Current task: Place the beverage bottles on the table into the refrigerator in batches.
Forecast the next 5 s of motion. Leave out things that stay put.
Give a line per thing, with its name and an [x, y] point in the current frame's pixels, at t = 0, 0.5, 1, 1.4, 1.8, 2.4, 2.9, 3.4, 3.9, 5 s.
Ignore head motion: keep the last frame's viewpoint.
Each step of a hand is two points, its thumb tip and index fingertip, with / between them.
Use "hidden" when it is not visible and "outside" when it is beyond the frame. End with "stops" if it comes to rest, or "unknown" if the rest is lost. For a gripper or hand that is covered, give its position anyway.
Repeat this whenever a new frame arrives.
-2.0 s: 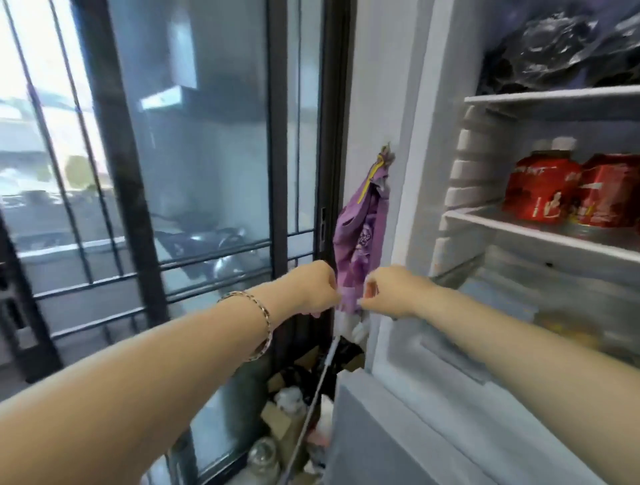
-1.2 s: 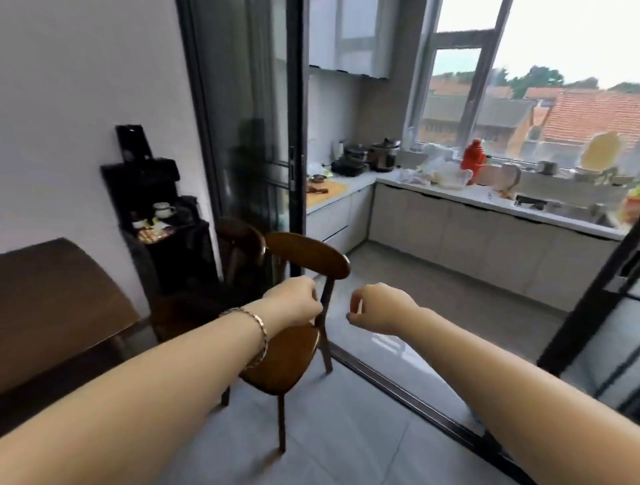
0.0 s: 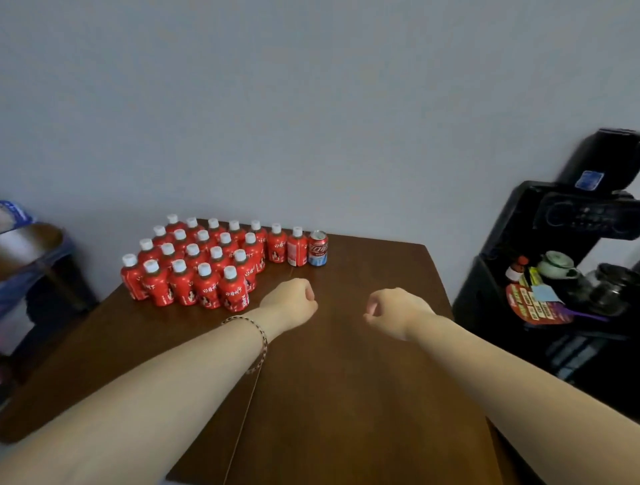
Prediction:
red and blue drink can: [318, 249] [318, 249] [320, 246] [323, 253] [321, 255] [321, 254] [330, 235] [360, 230] outside hidden
red juice bottle with white cap: [277, 245] [277, 245] [280, 241] [287, 252] [294, 255] [298, 259] [303, 238] [331, 222] [594, 446] hidden
red juice bottle with white cap: [297, 248] [297, 248] [297, 248] [297, 248] [308, 275] [308, 281] [316, 266] [332, 266] outside hidden
left hand: [315, 298]/[316, 299] [286, 242]/[273, 232] [283, 229]/[278, 223] [291, 243]/[292, 233] [301, 252]/[288, 238] [305, 254]/[294, 246] [311, 234]/[299, 225] [334, 223]/[323, 206] outside/[575, 397] unknown
right hand: [364, 312]/[366, 314] [318, 257]/[331, 252] [310, 242]/[323, 234] [314, 250]/[322, 242] [316, 248]/[326, 244] [308, 254]/[321, 248] [317, 236]/[332, 230] [338, 228]/[368, 226] outside unknown

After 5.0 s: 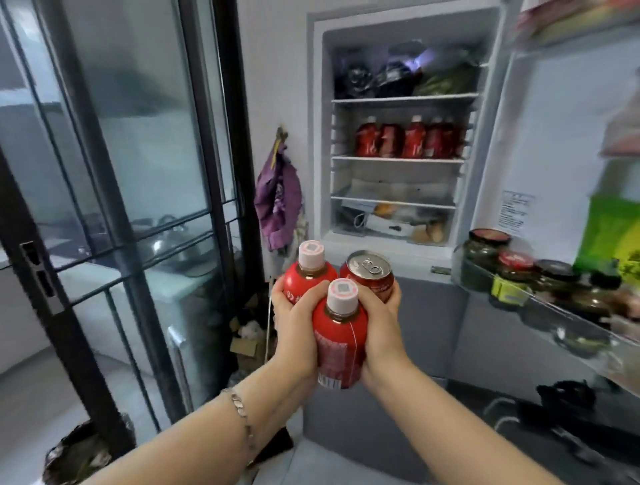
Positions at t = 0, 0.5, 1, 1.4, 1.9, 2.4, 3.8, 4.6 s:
red and blue drink can: [367, 277] [423, 179] [436, 130] [451, 119] [445, 122] [460, 127] hidden hidden
red juice bottle with white cap: [308, 277] [385, 178] [404, 127] [418, 122] [421, 137] [420, 138] hidden hidden
red juice bottle with white cap: [340, 335] [401, 210] [412, 153] [429, 142] [431, 135] [446, 139] hidden hidden
left hand: [335, 283]/[301, 267] [398, 182]/[382, 178] [413, 126]/[402, 128] [429, 115]/[423, 128] [425, 124]/[416, 135] [425, 141]/[417, 121] [291, 220]/[290, 228] unknown
right hand: [339, 281]/[376, 264] [407, 178]/[426, 174] [416, 129]/[438, 129] [429, 116]/[446, 124] [423, 125]/[448, 115] [431, 145]/[464, 131] [310, 221]/[312, 225] unknown

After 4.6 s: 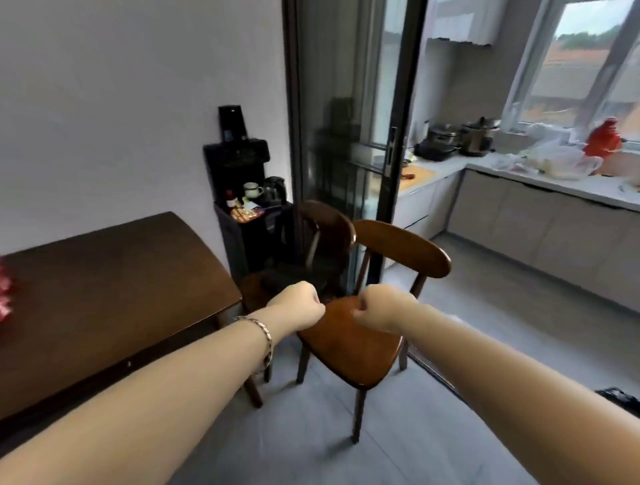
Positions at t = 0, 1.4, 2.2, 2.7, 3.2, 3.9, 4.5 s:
red juice bottle with white cap: hidden outside outside outside outside [40, 269] [311, 360]
red juice bottle with white cap: hidden outside outside outside outside [52, 279] [348, 472]
red juice bottle with white cap: hidden outside outside outside outside [65, 239] [383, 414]
left hand: [319, 306]/[320, 313] outside outside outside outside [79, 265]/[81, 260] [362, 366]/[371, 344]
right hand: [352, 310]/[361, 312] outside/[2, 299] outside outside outside [84, 268]/[110, 274] [368, 406]/[412, 450]

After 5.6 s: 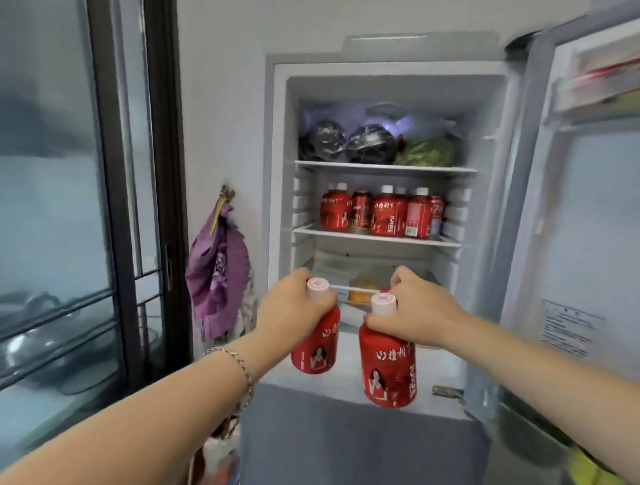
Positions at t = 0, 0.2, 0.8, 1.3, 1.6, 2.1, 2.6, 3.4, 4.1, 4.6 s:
red juice bottle with white cap: [316, 330] [318, 253] [330, 210] [330, 201] [328, 201] [326, 202] [333, 203] hidden hidden hidden
red juice bottle with white cap: [388, 355] [371, 265] [350, 215] [373, 209] [364, 209] [355, 209] [354, 206] hidden hidden hidden
left hand: [336, 288]/[316, 294] [334, 223]/[322, 226] [337, 181]/[327, 185] [343, 208]/[332, 185] [339, 206]/[327, 182] [331, 213]/[332, 187] [333, 217]/[336, 187] [192, 296]/[196, 303] unknown
right hand: [356, 317]/[382, 315] [352, 236]/[373, 231] [336, 191]/[351, 197] [369, 183]/[374, 193] [360, 184]/[373, 176] [346, 210]/[369, 188] [349, 217]/[365, 189] [226, 288]/[226, 292] unknown

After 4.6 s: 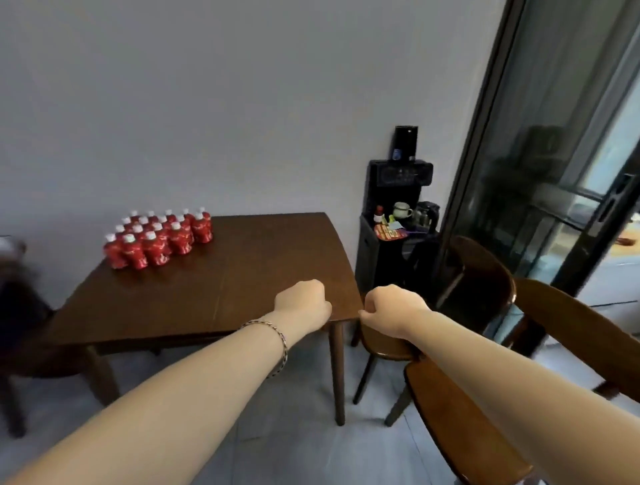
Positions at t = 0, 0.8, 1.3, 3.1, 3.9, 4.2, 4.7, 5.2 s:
red juice bottle with white cap: [135, 252] [135, 252] [135, 252] [128, 248] [230, 200] [313, 232] outside hidden
red juice bottle with white cap: [156, 249] [156, 249] [156, 249] [134, 268] [233, 235] [309, 283] outside hidden
red juice bottle with white cap: [180, 239] [180, 239] [180, 239] [158, 261] [256, 220] [337, 264] outside hidden
left hand: [323, 296]/[321, 302] [144, 237]/[147, 242] [132, 244]/[105, 234] [124, 264]/[140, 249] [205, 239]/[224, 206] [277, 288]/[305, 235] outside unknown
right hand: [353, 307]/[363, 310] [184, 237]/[190, 243] [162, 245]/[172, 236] [127, 274]/[137, 253] [208, 234]/[232, 207] [276, 284]/[310, 244] outside unknown

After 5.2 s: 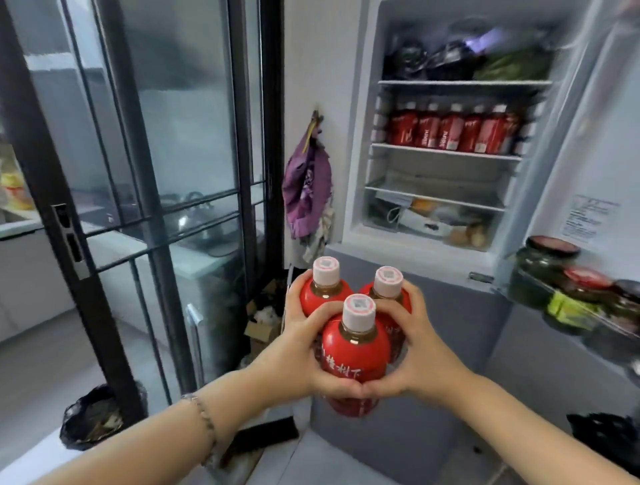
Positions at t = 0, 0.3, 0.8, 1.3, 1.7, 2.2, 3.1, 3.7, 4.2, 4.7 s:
red juice bottle with white cap: [325, 288] [383, 193] [411, 128] [435, 110] [439, 112] [433, 112] [407, 113] [405, 110] [403, 110] [412, 111]
red juice bottle with white cap: [355, 354] [400, 230] [417, 153] [443, 127] [453, 128] [450, 124] [430, 114] [423, 119] [423, 118] [432, 113]
red juice bottle with white cap: [387, 301] [422, 206] [442, 139] [464, 116] [471, 120] [473, 117] [472, 123] stops
left hand: [369, 399]/[368, 305] [407, 262]/[409, 204] [416, 175]/[429, 138] [447, 130]/[449, 111] [457, 121]/[454, 119] [461, 111]/[449, 120] [414, 129]/[419, 108] [421, 120]/[404, 101] [418, 126]/[403, 102] [383, 142]/[386, 145]
right hand: [356, 398]/[353, 307] [398, 266]/[397, 211] [415, 176]/[424, 140] [439, 132]/[451, 110] [455, 124]/[463, 108] [439, 135]/[465, 108] [416, 129]/[429, 102] [415, 128]/[439, 109] [414, 135]/[429, 127] [387, 147]/[391, 148]

